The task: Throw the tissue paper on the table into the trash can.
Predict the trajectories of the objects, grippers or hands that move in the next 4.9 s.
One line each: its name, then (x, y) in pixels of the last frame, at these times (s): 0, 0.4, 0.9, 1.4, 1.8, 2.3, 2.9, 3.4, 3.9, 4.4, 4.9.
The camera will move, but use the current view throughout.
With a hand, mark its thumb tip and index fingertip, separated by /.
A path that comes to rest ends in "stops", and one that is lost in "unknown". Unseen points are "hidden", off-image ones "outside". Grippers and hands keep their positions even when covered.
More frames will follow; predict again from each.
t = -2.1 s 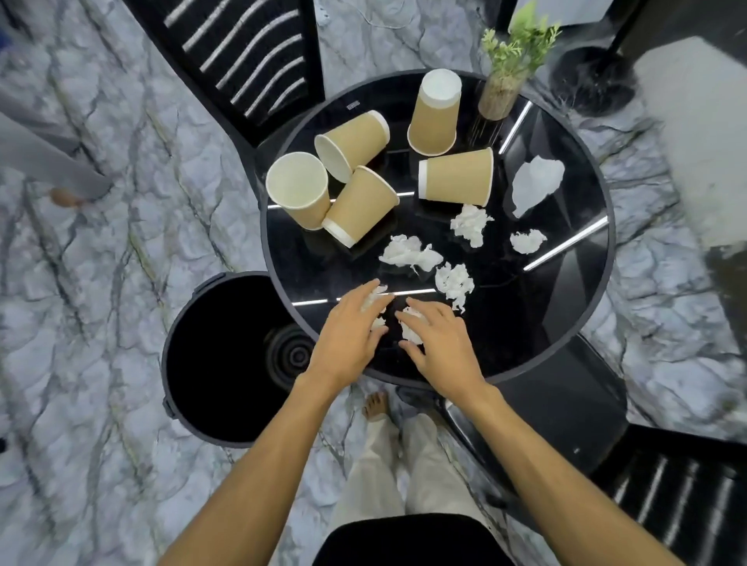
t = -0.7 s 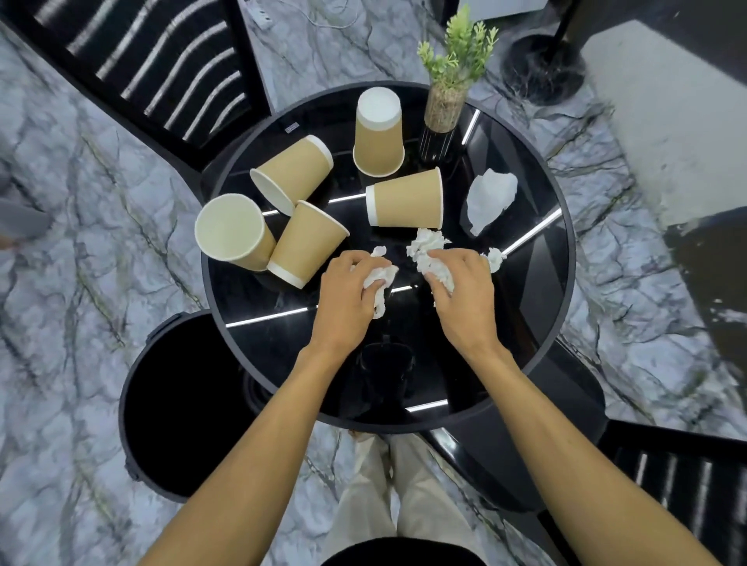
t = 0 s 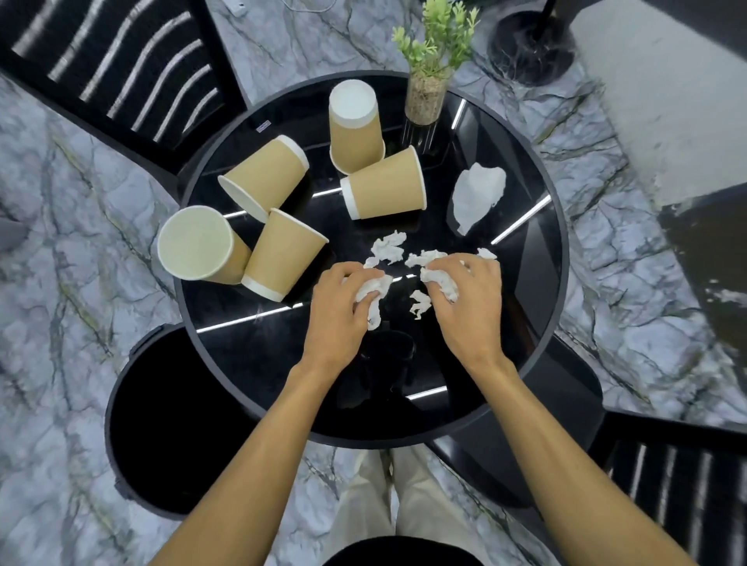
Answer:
crumpled white tissue wad: (375, 291) (411, 261) (411, 276) (442, 299) (434, 305) (420, 310) (254, 397) outside (125, 477) (175, 475) (175, 475)
crumpled white tissue wad: (438, 279) (468, 267) (468, 277) (453, 198) (444, 206) (463, 243) (330, 298) (175, 378) (212, 388) (260, 417) (260, 417)
left hand: (371, 292)/(381, 273) (418, 270)/(418, 242) (407, 281)/(425, 264) (460, 304)/(455, 276) (443, 309)/(447, 291) (429, 316)/(435, 297) (277, 385)/(270, 363) (37, 533)/(6, 523) (140, 465)/(113, 450) (140, 492)/(129, 476) (95, 466)/(83, 435)
right hand: (432, 277)/(425, 267) (465, 277)/(478, 247) (472, 274)/(481, 263) (453, 207)/(461, 177) (451, 214)/(453, 198) (467, 255)/(473, 239) (310, 367)/(310, 341) (82, 503)/(72, 475) (158, 461)/(152, 411) (182, 453)/(181, 425) (128, 457)/(122, 422)

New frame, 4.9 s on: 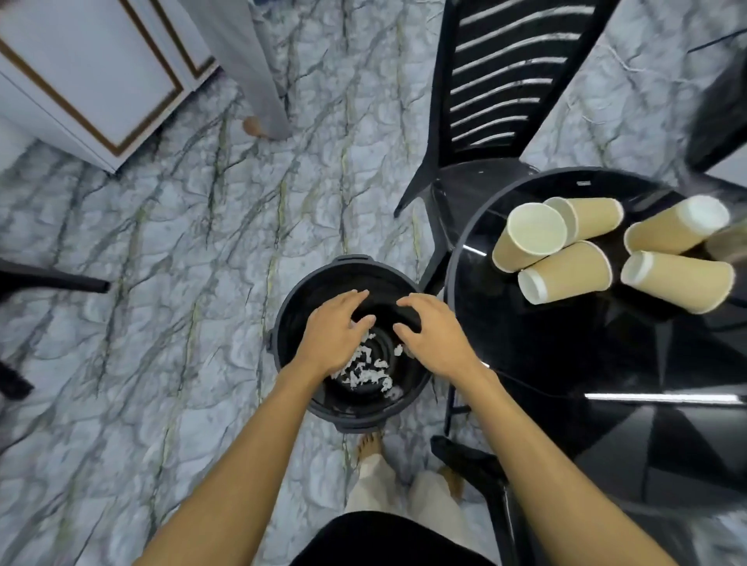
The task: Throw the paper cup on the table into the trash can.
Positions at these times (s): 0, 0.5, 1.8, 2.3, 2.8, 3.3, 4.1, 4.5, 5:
brown paper cup: (530, 236) (530, 236) (534, 232) (532, 243) (465, 292) (314, 317) (326, 341) (326, 341) hidden
brown paper cup: (566, 273) (566, 273) (534, 282) (534, 288) (483, 303) (383, 297) (380, 343) stops
left hand: (371, 314)/(366, 289) (496, 356)/(491, 323) (567, 254)/(543, 201) (566, 268)/(541, 210) (508, 321)/(467, 259) (349, 335)/(302, 290) (339, 374)/(318, 350) (337, 352)/(322, 328) (411, 343)/(405, 324)
right hand: (395, 324)/(398, 301) (542, 381)/(545, 359) (533, 283)/(602, 245) (544, 297)/(616, 255) (498, 350)/(561, 284) (361, 356)/(389, 289) (365, 368)/(370, 342) (365, 349)/(369, 329) (465, 348)/(461, 328)

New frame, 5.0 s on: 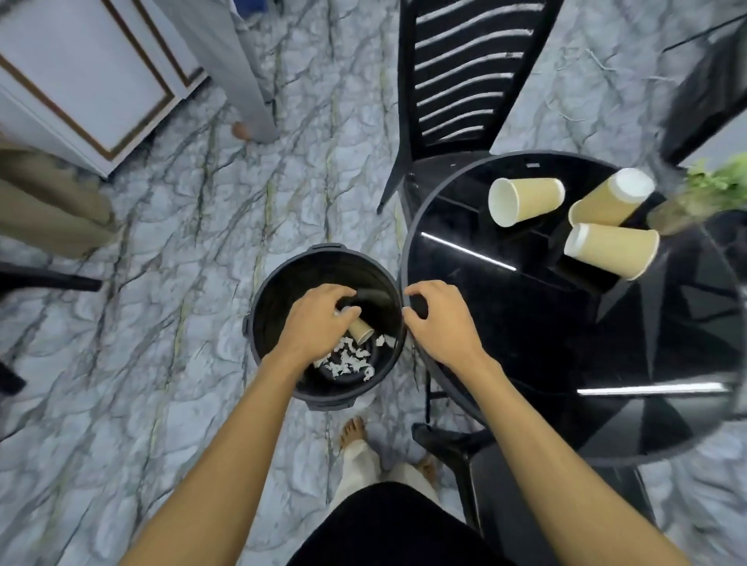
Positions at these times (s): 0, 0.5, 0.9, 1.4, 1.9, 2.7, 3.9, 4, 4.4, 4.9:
brown paper cup: (526, 200) (526, 200) (526, 200) (537, 202) (531, 210) (438, 255) (283, 292) (296, 314) (303, 331) (303, 331)
brown paper cup: (612, 250) (612, 250) (612, 250) (607, 252) (607, 252) (507, 270) (330, 280) (336, 302) (315, 305) (315, 305)
left hand: (357, 306)/(354, 291) (498, 277)/(502, 263) (546, 224)/(552, 206) (551, 210)/(564, 183) (545, 215)/(555, 187) (461, 270)/(455, 231) (289, 293)/(272, 271) (302, 323)/(287, 301) (291, 338)/(283, 324) (291, 296)/(287, 281)
right hand: (405, 309)/(404, 292) (549, 307)/(552, 290) (586, 259)/(598, 243) (581, 249)/(594, 221) (585, 250)/(600, 217) (496, 276)/(513, 241) (313, 287)/(328, 249) (329, 313)/(337, 277) (334, 332)/(340, 311) (333, 291)/(335, 269)

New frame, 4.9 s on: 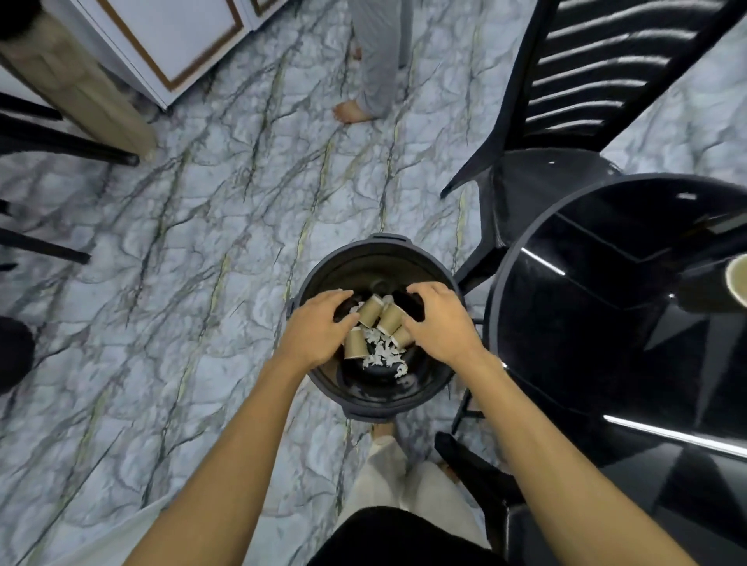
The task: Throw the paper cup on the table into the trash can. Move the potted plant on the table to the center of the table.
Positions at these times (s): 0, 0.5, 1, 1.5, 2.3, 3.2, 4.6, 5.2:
brown paper cup: (738, 280) (738, 280) (738, 280) (738, 280) outside outside (384, 329) (394, 337)
left hand: (355, 311)/(351, 288) (533, 332)/(532, 296) (671, 339)/(674, 303) (700, 277)/(712, 243) (679, 280)/(691, 245) (638, 318)/(639, 284) (318, 345)/(313, 324) (355, 299)/(355, 271)
right hand: (405, 315)/(410, 286) (587, 365)/(603, 333) outside outside outside outside (366, 354)/(375, 321) (402, 317)/(416, 287)

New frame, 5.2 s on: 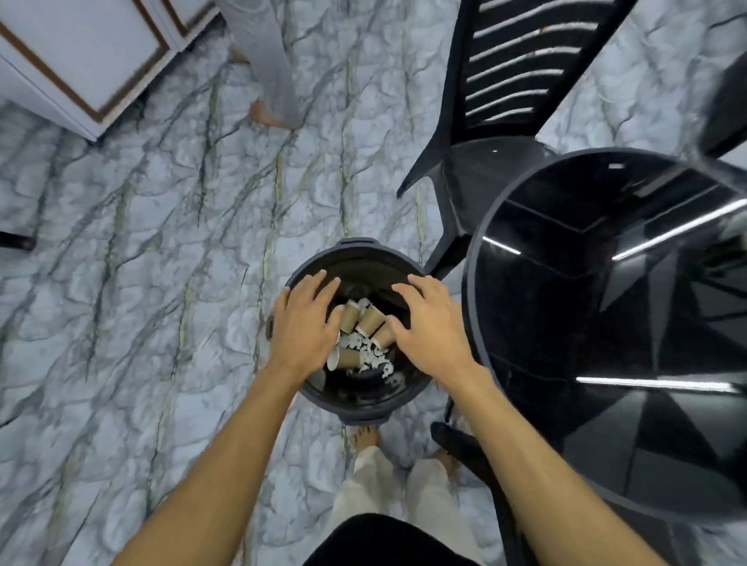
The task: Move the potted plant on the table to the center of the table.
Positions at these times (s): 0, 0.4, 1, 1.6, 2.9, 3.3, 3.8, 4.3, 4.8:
small potted plant in glass vase: outside outside outside outside outside outside (713, 290) (706, 293) (707, 295)
left hand: (339, 303)/(335, 277) (481, 297)/(482, 269) (638, 290)/(640, 259) (669, 234)/(673, 210) (667, 247)/(673, 219) (613, 293)/(619, 264) (598, 303)/(602, 272) stops
right hand: (389, 313)/(397, 282) (545, 332)/(561, 304) (744, 345)/outside outside outside (705, 293)/outside (670, 305)/(719, 298) (664, 309)/(716, 303) (665, 311)/(716, 304)

